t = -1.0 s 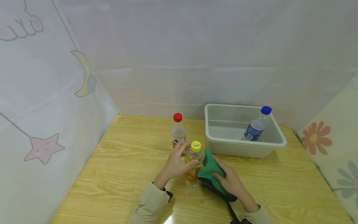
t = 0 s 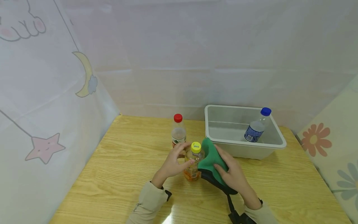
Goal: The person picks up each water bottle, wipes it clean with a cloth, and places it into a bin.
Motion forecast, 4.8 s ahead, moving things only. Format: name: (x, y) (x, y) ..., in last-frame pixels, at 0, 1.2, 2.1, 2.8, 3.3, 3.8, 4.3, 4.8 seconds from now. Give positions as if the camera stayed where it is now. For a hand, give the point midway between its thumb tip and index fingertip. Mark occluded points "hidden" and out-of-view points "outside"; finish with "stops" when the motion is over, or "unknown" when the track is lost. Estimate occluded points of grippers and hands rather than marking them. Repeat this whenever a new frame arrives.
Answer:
green cloth with black edging: (214, 166) (209, 171) (205, 182) (211, 179) (216, 172) (216, 166) (212, 164) (211, 166)
right hand: (218, 156) (212, 160) (209, 167) (213, 166) (220, 161) (220, 155) (215, 154) (214, 156)

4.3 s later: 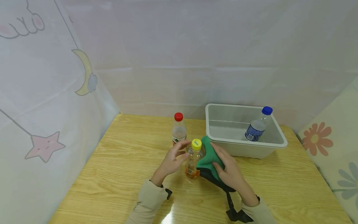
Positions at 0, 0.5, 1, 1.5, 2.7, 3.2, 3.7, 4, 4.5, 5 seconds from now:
green cloth with black edging: (213, 164) (211, 165) (210, 165) (208, 169) (209, 178) (214, 172) (217, 167) (217, 164) (213, 164) (211, 164)
right hand: (216, 154) (215, 155) (214, 154) (212, 158) (211, 165) (218, 160) (222, 156) (221, 153) (216, 154) (214, 154)

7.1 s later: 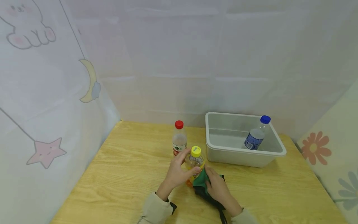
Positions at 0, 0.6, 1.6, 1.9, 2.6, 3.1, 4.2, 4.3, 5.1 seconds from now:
green cloth with black edging: (208, 187) (209, 188) (218, 173) (216, 172) (212, 174) (212, 182) (209, 189) (209, 189) (216, 180)
right hand: (209, 174) (210, 173) (221, 163) (218, 162) (214, 162) (213, 166) (209, 173) (209, 173) (218, 167)

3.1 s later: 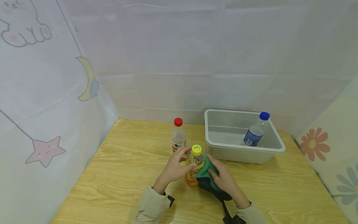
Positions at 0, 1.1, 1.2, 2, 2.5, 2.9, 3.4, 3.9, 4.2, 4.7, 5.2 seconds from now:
green cloth with black edging: (211, 179) (209, 186) (209, 186) (216, 177) (218, 171) (217, 168) (214, 168) (211, 171) (209, 178) (210, 184) (225, 181)
right hand: (212, 163) (208, 171) (209, 170) (217, 165) (219, 160) (218, 156) (214, 157) (212, 160) (211, 164) (209, 168) (225, 169)

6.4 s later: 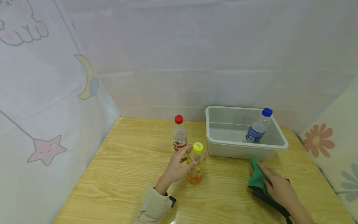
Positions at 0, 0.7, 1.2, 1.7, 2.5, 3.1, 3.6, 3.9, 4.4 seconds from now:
yellow-capped plastic bottle: (196, 164) (196, 163) (196, 163) (196, 163) (196, 163) (200, 158) (209, 146) (216, 134) (224, 118)
green cloth with black edging: (267, 187) (258, 194) stops
left hand: (199, 154) (200, 155) (200, 155) (200, 155) (200, 154) (204, 149) (212, 136) (217, 122) (228, 105)
right hand: (263, 172) (248, 183) (248, 182) (270, 166) (291, 148) (282, 143) stops

